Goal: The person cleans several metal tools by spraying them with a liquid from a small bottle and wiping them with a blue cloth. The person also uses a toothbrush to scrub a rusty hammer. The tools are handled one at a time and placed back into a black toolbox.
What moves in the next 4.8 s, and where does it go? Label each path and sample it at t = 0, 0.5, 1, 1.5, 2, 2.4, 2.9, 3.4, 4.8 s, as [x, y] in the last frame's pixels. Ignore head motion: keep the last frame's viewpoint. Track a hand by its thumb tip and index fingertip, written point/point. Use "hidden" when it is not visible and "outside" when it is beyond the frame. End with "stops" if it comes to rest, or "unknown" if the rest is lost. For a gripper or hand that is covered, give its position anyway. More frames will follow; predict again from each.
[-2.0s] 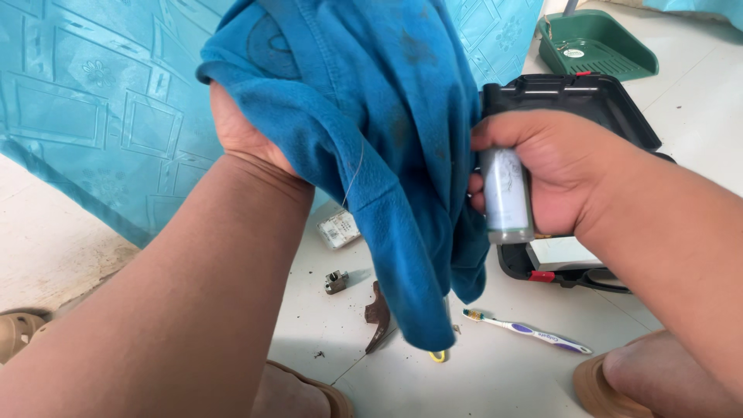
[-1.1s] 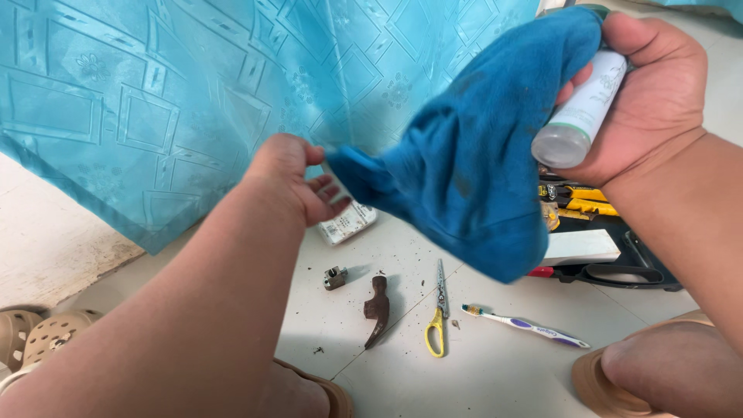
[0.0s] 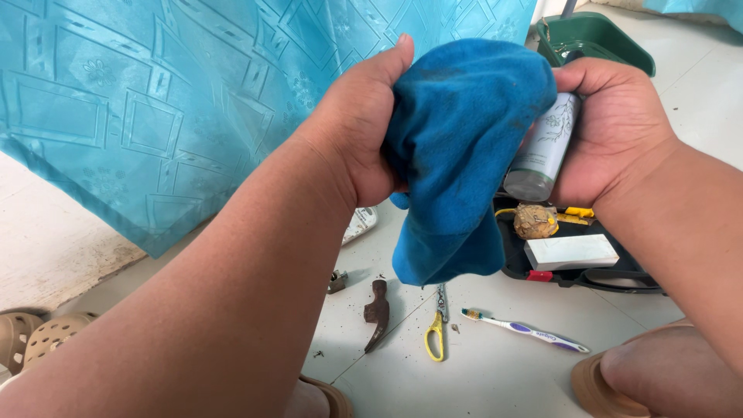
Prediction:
blue cloth: [462, 145] [440, 155] [440, 157] [434, 163] [230, 211] [267, 292] [266, 268] stops
small spray bottle: [544, 139] [540, 127] [516, 122] [526, 121] [502, 185] [493, 220] [489, 234] [490, 258] [445, 195]
yellow-handled scissor blade: [439, 318] [439, 318] [439, 318] [439, 318] [439, 318] [439, 318] [439, 318] [439, 318] [409, 172]
left hand: [403, 38]/[458, 85] [399, 63]/[439, 88] [399, 73]/[452, 106] [383, 57]/[436, 90] [192, 187]/[195, 190] [219, 270]/[222, 269] [324, 252]/[324, 247] [389, 286]/[377, 291] [398, 182]/[400, 175]
right hand: [548, 76]/[511, 77] [534, 62]/[512, 73] [471, 78]/[491, 66] [494, 82]/[507, 62] [464, 143]/[467, 145] [454, 184]/[456, 185] [463, 206]/[465, 210] [465, 234]/[466, 238] [426, 208]/[428, 176]

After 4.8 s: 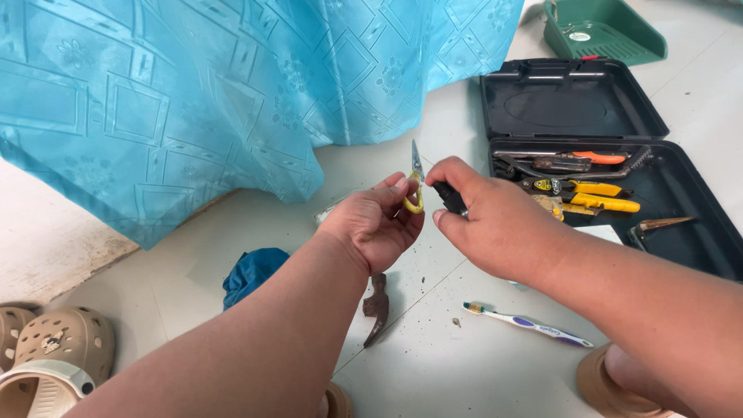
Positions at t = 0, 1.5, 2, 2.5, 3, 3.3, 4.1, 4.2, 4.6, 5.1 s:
blue cloth: [252, 274] [252, 274] [252, 274] [252, 274] [266, 280] [286, 265] [435, 201] [485, 214] [466, 245] [449, 209]
small spray bottle: [453, 201] [456, 184] [497, 210] [486, 228] [488, 227] [497, 220] [520, 163] [517, 160] [498, 165] [509, 163]
yellow-handled scissor blade: [416, 178] [406, 153] [416, 164] [421, 171] [424, 176] [430, 169] [465, 106] [481, 109] [446, 88] [463, 56]
left hand: [401, 184]/[403, 176] [426, 176]/[423, 160] [432, 169]/[426, 175] [345, 212]/[342, 225] [241, 276]/[248, 283] [253, 227]/[259, 230] [372, 23]/[412, 51] [425, 77]/[447, 75] [432, 61]/[445, 91] [443, 70]/[453, 81]
right hand: [432, 215]/[435, 180] [434, 205]/[433, 161] [440, 185]/[468, 141] [456, 206]/[469, 183] [454, 204]/[467, 182] [462, 196]/[475, 172] [492, 132]/[512, 100] [489, 127]/[511, 92] [457, 138]/[469, 96] [467, 135]/[483, 96]

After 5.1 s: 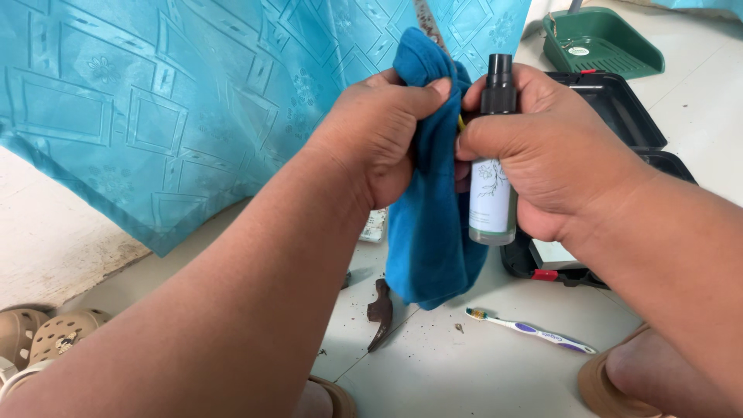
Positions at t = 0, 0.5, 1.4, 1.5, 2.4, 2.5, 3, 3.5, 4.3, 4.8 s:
blue cloth: [430, 192] [429, 223] [372, 178] [369, 150] [417, 151] [414, 151] [415, 165] [406, 173] [415, 182] [438, 202]
small spray bottle: [495, 163] [495, 169] [504, 178] [526, 149] [521, 139] [522, 139] [514, 137] [512, 136] [512, 141] [513, 161]
yellow-handled scissor blade: [447, 70] [438, 95] [400, 132] [430, 89] [446, 64] [446, 63] [440, 60] [439, 60] [468, 58] [479, 120]
left hand: [434, 79]/[444, 89] [415, 53]/[432, 79] [284, 59]/[339, 55] [273, 47]/[338, 34] [318, 69]/[379, 32] [326, 72]/[385, 33] [344, 40]/[359, 32] [380, 53]/[428, 70] [387, 24]/[464, 69] [434, 81]/[471, 103]
right hand: [456, 138]/[470, 102] [447, 152]/[448, 103] [460, 165]/[436, 126] [490, 130]/[466, 91] [492, 116]/[474, 63] [491, 116]/[474, 59] [488, 113]/[469, 54] [480, 109]/[466, 56] [486, 106]/[484, 61] [492, 120]/[486, 117]

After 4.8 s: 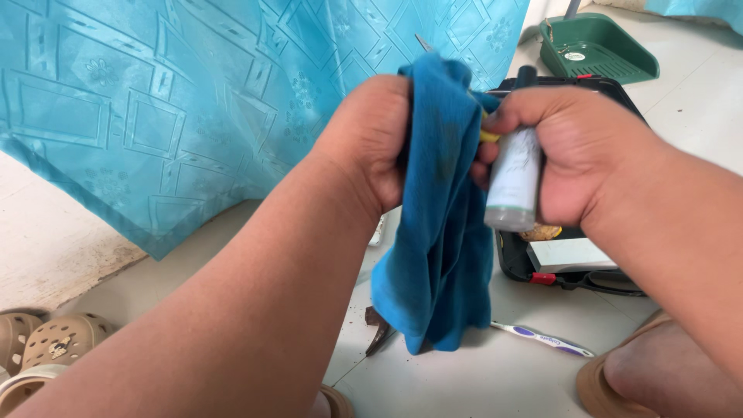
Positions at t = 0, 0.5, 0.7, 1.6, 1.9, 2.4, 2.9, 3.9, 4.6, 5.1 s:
blue cloth: [439, 203] [444, 152] [468, 206] [435, 191] [431, 172] [435, 167] [389, 176] [376, 114] [402, 166] [403, 180]
small spray bottle: [515, 163] [535, 107] [519, 122] [499, 138] [504, 131] [496, 120] [446, 167] [462, 215] [478, 206] [490, 185]
yellow-handled scissor blade: [481, 122] [512, 27] [471, 43] [425, 61] [398, 57] [372, 73] [297, 128] [325, 103] [323, 102] [331, 108]
left hand: [436, 83]/[472, 105] [499, 204]/[488, 154] [484, 135]/[506, 141] [418, 93]/[442, 104] [423, 75]/[444, 100] [398, 93]/[445, 98] [356, 122]/[380, 134] [354, 97]/[403, 105] [356, 95]/[381, 102] [355, 100]/[393, 94]
right hand: [494, 121]/[488, 119] [538, 32]/[520, 25] [505, 54]/[489, 49] [452, 120]/[459, 60] [455, 86]/[468, 26] [445, 113]/[448, 56] [409, 181]/[406, 145] [402, 179]/[395, 144] [413, 165]/[403, 128] [436, 143]/[442, 101]

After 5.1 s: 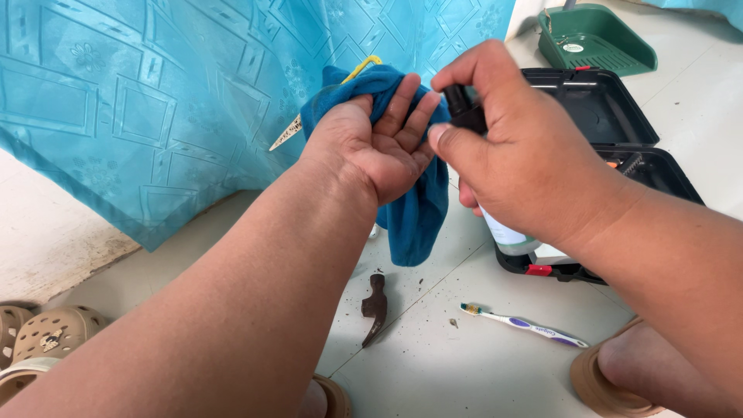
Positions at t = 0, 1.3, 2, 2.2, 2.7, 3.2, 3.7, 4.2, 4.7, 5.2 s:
blue cloth: [401, 174] [430, 171] [421, 151] [432, 113] [398, 117] [405, 70] [419, 154] [429, 113] [419, 115] [418, 109]
small spray bottle: [490, 180] [522, 160] [516, 158] [523, 151] [500, 157] [515, 140] [509, 155] [532, 142] [531, 111] [541, 150]
yellow-handled scissor blade: [327, 99] [452, 88] [468, 82] [482, 75] [452, 69] [459, 47] [444, 71] [451, 67] [429, 63] [467, 63]
left hand: [353, 91]/[392, 86] [445, 130]/[453, 144] [396, 87]/[428, 102] [450, 95]/[465, 95] [431, 83]/[431, 93] [454, 86]/[459, 72] [425, 74]/[456, 77] [455, 99]/[454, 102] [447, 97]/[448, 98] [476, 118]/[470, 128]
right hand: [435, 136]/[442, 92] [474, 121]/[488, 107] [486, 117]/[483, 97] [488, 105]/[488, 84] [455, 113]/[454, 81] [464, 107]/[461, 79] [462, 116]/[463, 89] [493, 102]/[494, 69] [552, 1]/[490, 54] [517, 52]/[504, 111]

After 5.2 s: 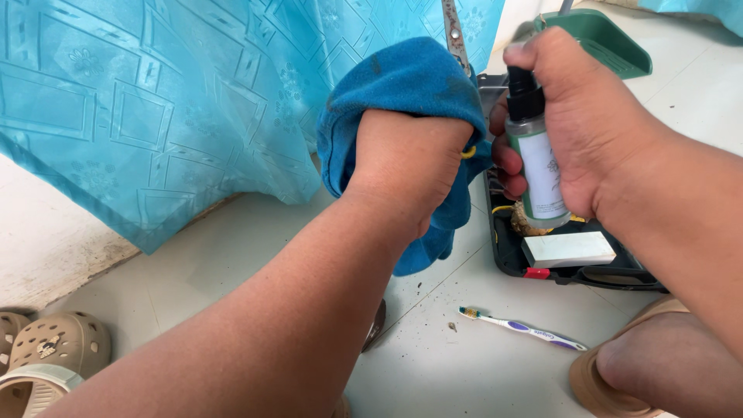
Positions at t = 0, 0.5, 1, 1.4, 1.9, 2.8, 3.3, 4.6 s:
blue cloth: [412, 110] [412, 113] [420, 120] [429, 115] [477, 137] [485, 147] [475, 141] [400, 91]
small spray bottle: [535, 151] [527, 153] [533, 137] [528, 137] [608, 198] [631, 264] [580, 270] [494, 115]
yellow-handled scissor blade: [461, 64] [459, 59] [473, 68] [505, 83] [580, 169] [600, 237] [597, 226] hidden
left hand: [470, 119]/[464, 129] [472, 110]/[469, 122] [466, 98]/[465, 109] [476, 105]/[475, 117] [493, 97]/[486, 108] [499, 121]/[490, 129] [484, 112]/[477, 121] [426, 16]/[427, 40]
right hand: [511, 53]/[498, 112] [504, 57]/[489, 108] [505, 47]/[488, 92] [496, 85]/[491, 85] [599, 152]/[596, 156] [627, 222]/[622, 229] [574, 230]/[566, 242] [458, 57]/[451, 70]

